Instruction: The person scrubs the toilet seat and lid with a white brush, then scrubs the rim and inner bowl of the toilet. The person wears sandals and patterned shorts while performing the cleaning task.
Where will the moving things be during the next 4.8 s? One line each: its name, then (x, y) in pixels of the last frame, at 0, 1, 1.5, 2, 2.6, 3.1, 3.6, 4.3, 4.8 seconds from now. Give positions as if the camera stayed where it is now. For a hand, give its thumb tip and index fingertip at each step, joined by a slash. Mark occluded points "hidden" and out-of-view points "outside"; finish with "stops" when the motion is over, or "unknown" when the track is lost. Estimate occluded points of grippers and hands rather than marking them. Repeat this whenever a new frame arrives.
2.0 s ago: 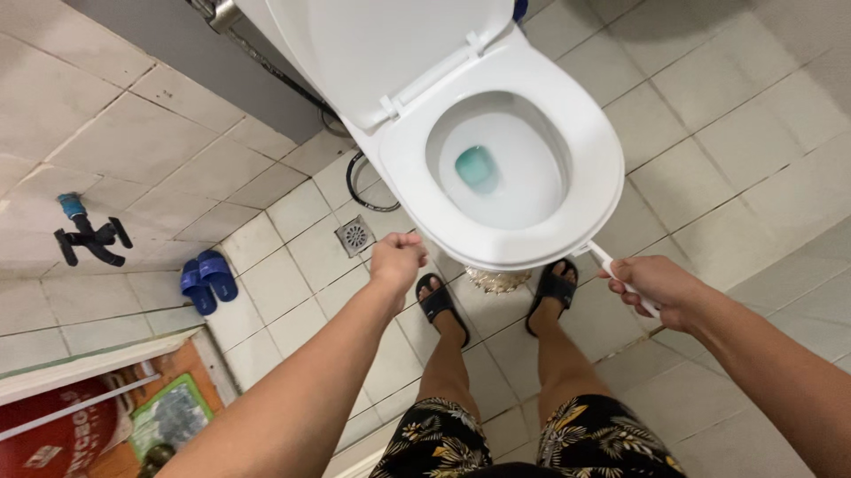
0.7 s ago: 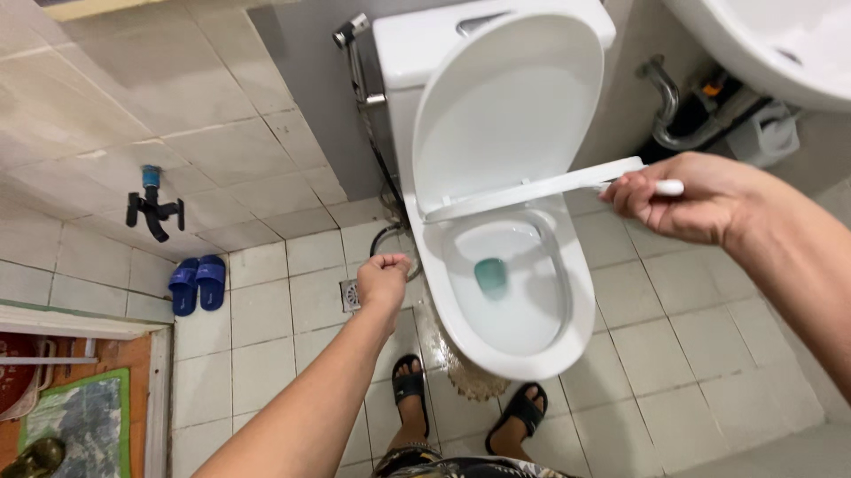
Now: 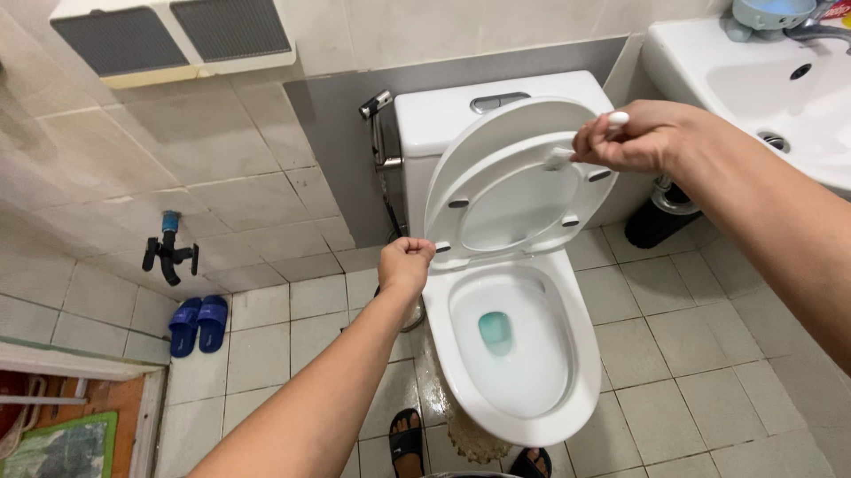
white scrub brush: (578, 145) (598, 151) (610, 116) (654, 133) (641, 105) (640, 144) (586, 87) (614, 90) (627, 95)
white toilet seat ring: (521, 202) (518, 190) (546, 174) stops
left hand: (432, 249)/(430, 251) (427, 253)/(424, 256) (455, 274)/(454, 277) (489, 310)/(487, 313) (483, 321)/(482, 324) (516, 325)/(516, 327) (550, 331)/(549, 332) (548, 327)/(548, 331) (541, 326)/(541, 327)
right hand: (602, 140)/(574, 161) (607, 137)/(593, 153) (644, 130)/(622, 110) (693, 134)/(672, 124) (686, 111)/(667, 98) (685, 143)/(661, 130) (638, 74)/(616, 61) (663, 83)/(636, 75) (671, 92)/(644, 81)

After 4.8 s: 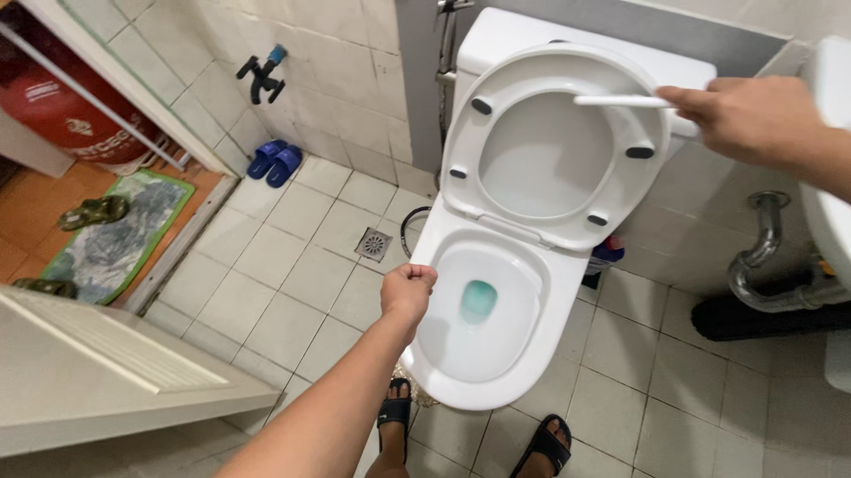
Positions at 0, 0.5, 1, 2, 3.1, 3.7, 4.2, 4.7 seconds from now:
white scrub brush: (638, 102) (626, 89) (632, 102) (658, 177) (583, 188) (539, 153) (521, 133) (476, 145)
left hand: (433, 276)/(434, 277) (438, 268)/(437, 269) (437, 262)/(436, 264) (433, 260)/(432, 262) (392, 230)/(392, 233) (390, 157)/(392, 160) (357, 108)/(358, 110) (348, 104)/(348, 107)
right hand: (683, 116)/(665, 95) (667, 117)/(654, 89) (679, 125)/(663, 100) (670, 209)/(677, 189) (561, 198)/(554, 194) (514, 160)/(508, 161) (484, 146)/(484, 154) (468, 182)/(473, 175)

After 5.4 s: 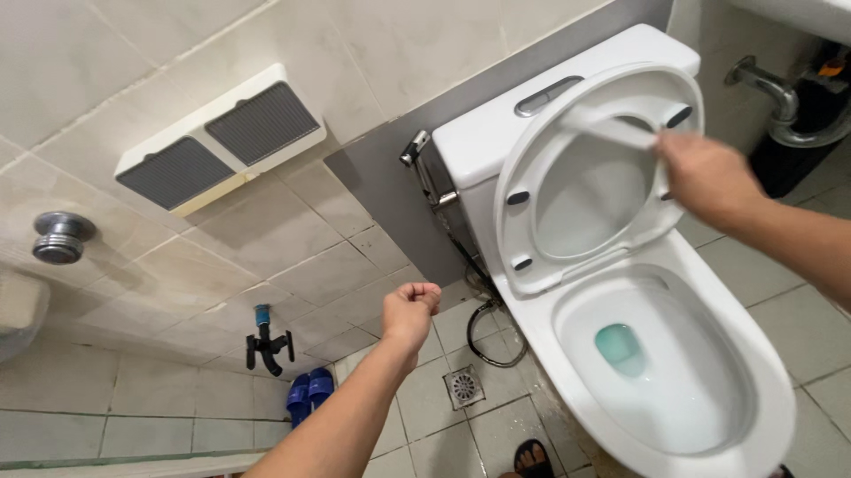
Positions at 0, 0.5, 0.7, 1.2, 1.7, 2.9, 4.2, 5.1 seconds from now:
white scrub brush: (632, 135) (632, 122) (684, 128) (677, 170) (643, 175) (639, 223) (527, 232) (539, 261)
left hand: (435, 290)/(436, 293) (442, 299)/(442, 301) (446, 301)/(447, 303) (459, 287)/(460, 290) (479, 288)/(480, 290) (451, 274)/(451, 277) (462, 266)/(467, 268) (561, 264)/(569, 273)
right hand: (660, 162)/(649, 146) (674, 138)/(659, 114) (705, 161)/(702, 139) (669, 195)/(662, 191) (636, 189)/(628, 184) (627, 231)/(618, 234) (529, 264)/(529, 252) (580, 288)/(570, 270)

